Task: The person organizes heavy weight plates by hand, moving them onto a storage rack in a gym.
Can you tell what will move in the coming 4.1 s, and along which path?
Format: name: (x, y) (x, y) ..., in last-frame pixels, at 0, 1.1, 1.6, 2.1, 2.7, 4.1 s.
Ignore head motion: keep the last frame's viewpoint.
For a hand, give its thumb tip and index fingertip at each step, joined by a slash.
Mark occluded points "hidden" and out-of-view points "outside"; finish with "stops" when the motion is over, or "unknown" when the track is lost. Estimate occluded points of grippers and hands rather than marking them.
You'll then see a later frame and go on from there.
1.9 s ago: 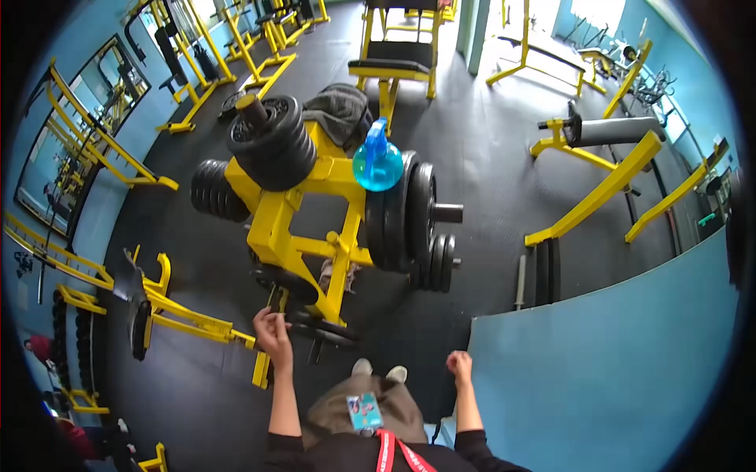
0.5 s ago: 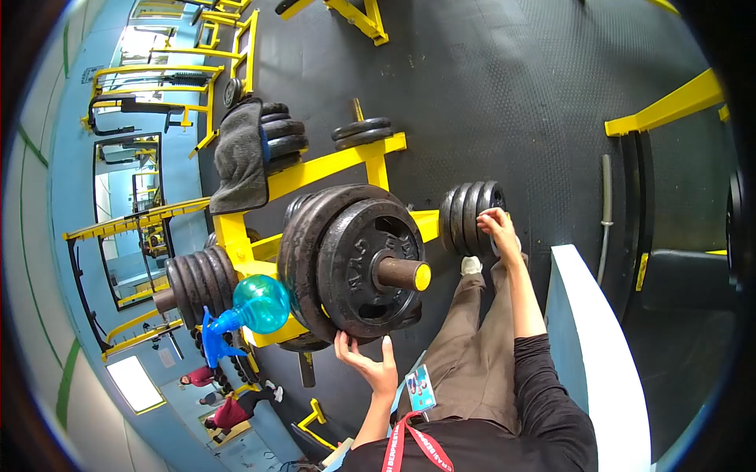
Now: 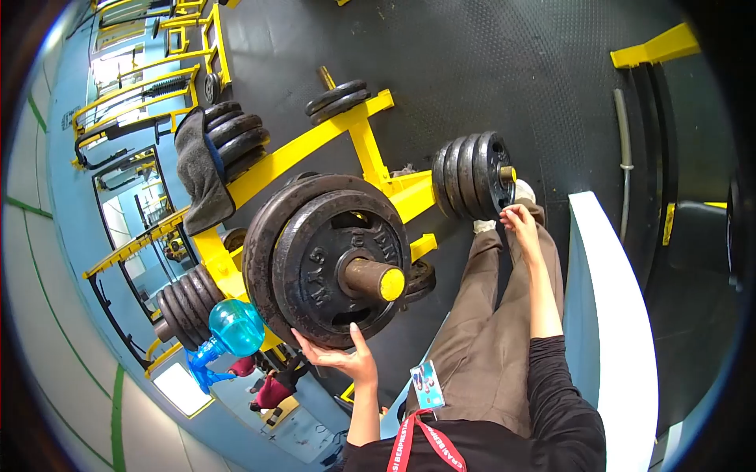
left hand: (353, 325)/(301, 335) (325, 333)/(277, 326) (307, 355)/(267, 350) (326, 373)/(299, 367) (310, 362)/(303, 361) (174, 201)/(200, 229)
right hand: (509, 211)/(505, 210) (348, 213)/(319, 185) (343, 218)/(317, 190) (349, 208)/(315, 179) (338, 213)/(319, 191) (161, 142)/(156, 129)

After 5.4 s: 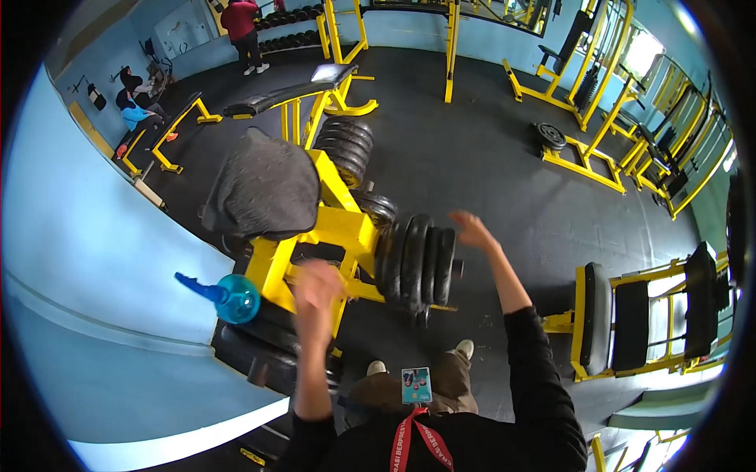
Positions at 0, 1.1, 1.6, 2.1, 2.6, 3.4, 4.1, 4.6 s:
small black weight plate: (445, 267) (459, 262) (467, 261) (509, 190) (439, 113) (313, 87) (259, 124) (210, 166)
left hand: (333, 277)/(328, 273) (453, 275)/(442, 293) (456, 286)/(445, 305) (514, 219)/(514, 229) (435, 116)/(431, 129) (310, 81)/(316, 92) (250, 111)/(257, 122) (204, 161)/(211, 173)
right hand: (454, 231)/(450, 214) (456, 234)/(454, 229) (464, 228)/(457, 225) (496, 163)/(492, 167) (431, 97)/(428, 102) (297, 81)/(300, 90) (241, 127)/(246, 139) (191, 167)/(199, 176)

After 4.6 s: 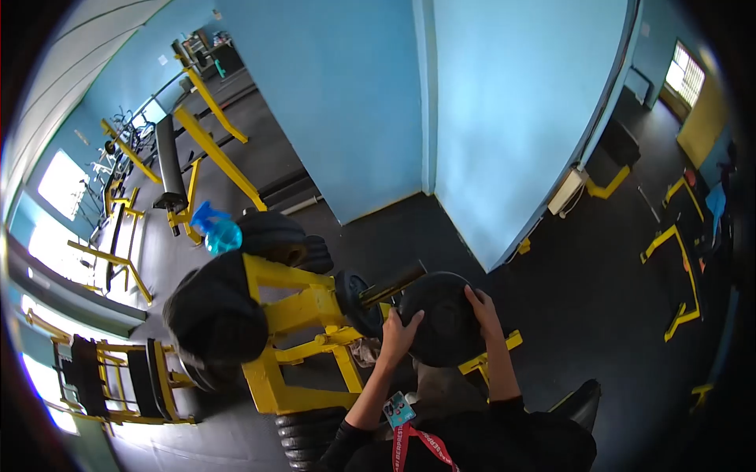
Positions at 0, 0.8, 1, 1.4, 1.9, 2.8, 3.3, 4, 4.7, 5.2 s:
small black weight plate: (442, 319) (416, 269) (404, 278) (392, 285) (391, 285) (365, 301) (367, 312) stops
left hand: (422, 314)/(403, 313) (414, 251)/(392, 253) (403, 259)/(381, 259) (391, 265)/(369, 264) (383, 265)/(364, 248) (365, 292)/(343, 275) outside outside (183, 417)/(192, 417) (172, 339)/(182, 338)
right hand: (469, 289)/(468, 293) (427, 240)/(417, 248) (412, 253)/(401, 260) (397, 262)/(384, 265) (390, 261)/(382, 269) (377, 284)/(368, 288) (403, 398)/(398, 393) outside (213, 450)/(221, 452) (180, 395)/(188, 387)

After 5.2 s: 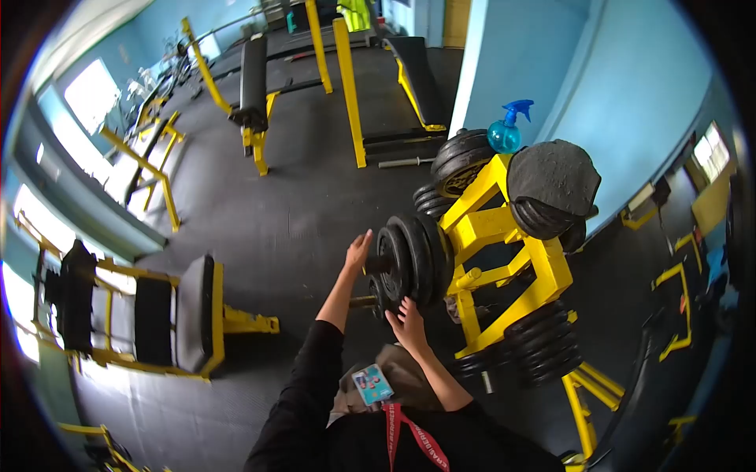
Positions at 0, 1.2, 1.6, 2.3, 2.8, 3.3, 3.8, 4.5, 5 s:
small black weight plate: (390, 263) (394, 264) (385, 265) (341, 290) (401, 442) outside (602, 388) (626, 272) (607, 219)
left hand: (368, 232)/(369, 237) (381, 224)/(383, 232) (379, 226)/(384, 233) (330, 247)/(330, 257) (412, 428)/(399, 416) (538, 468)/(533, 453) (616, 377)/(604, 369) (641, 261)/(627, 260) (619, 202)/(606, 206)
right hand: (389, 312)/(405, 298) (390, 267)/(407, 289) (385, 268)/(408, 289) (351, 308)/(365, 316) (421, 461)/(420, 466) outside (620, 388)/(615, 390) (642, 258)/(634, 266) (614, 202)/(608, 211)

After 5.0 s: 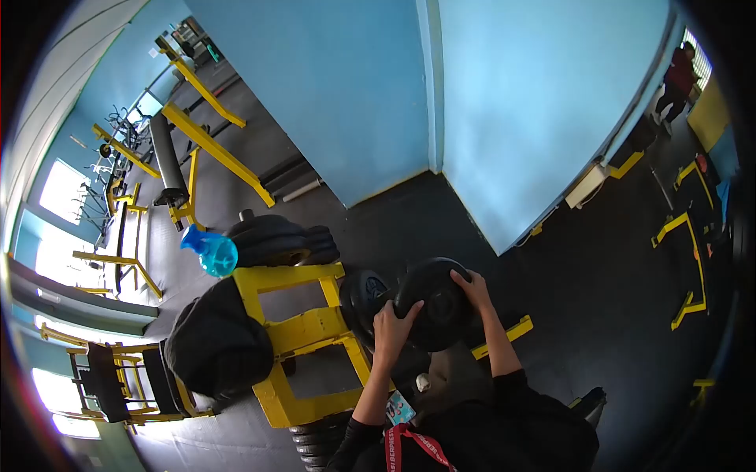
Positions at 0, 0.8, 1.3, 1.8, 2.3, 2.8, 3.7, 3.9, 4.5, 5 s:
small black weight plate: (435, 304) (423, 274) (401, 287) (388, 288) (382, 292) (384, 305) (384, 305) (384, 305) (384, 305) hidden
left hand: (421, 303)/(398, 307) (422, 273)/(399, 278) (401, 296)/(381, 301) (391, 302)/(340, 305) (384, 311)/(337, 311) (315, 432)/(298, 432) outside outside (224, 443)/(227, 440) (178, 375)/(184, 374)
right hand: (453, 273)/(458, 276) (423, 243)/(420, 254) (399, 260)/(390, 269) (386, 260)/(373, 264) (378, 268)/(365, 264) (427, 305)/(432, 300) outside/(324, 451) outside/(320, 454) outside/(301, 458) (205, 414)/(214, 417)

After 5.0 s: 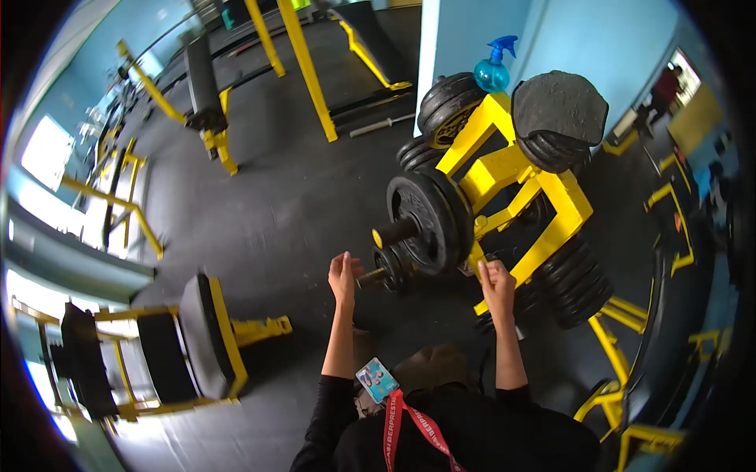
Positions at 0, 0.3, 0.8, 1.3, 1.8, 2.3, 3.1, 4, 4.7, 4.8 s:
larger black weight plate: (419, 224) (419, 220) (427, 222) (422, 228) (413, 233) (396, 243) (319, 264) (352, 275) (360, 272) (362, 272)
left hand: (346, 254)/(351, 255) (354, 210)/(351, 197) (398, 192)/(400, 178) (394, 192)/(402, 175) (388, 197)/(403, 183) (397, 169)/(395, 198) (336, 218)/(334, 223) (373, 256)/(369, 262) stops
right hand: (481, 264)/(486, 270) (432, 245)/(464, 244) (438, 247)/(468, 242) (429, 255)/(456, 257) (433, 251)/(455, 247) (452, 267)/(434, 266) (335, 317)/(334, 307) (362, 315)/(363, 309) (379, 308)/(376, 301) (381, 307)/(379, 300)

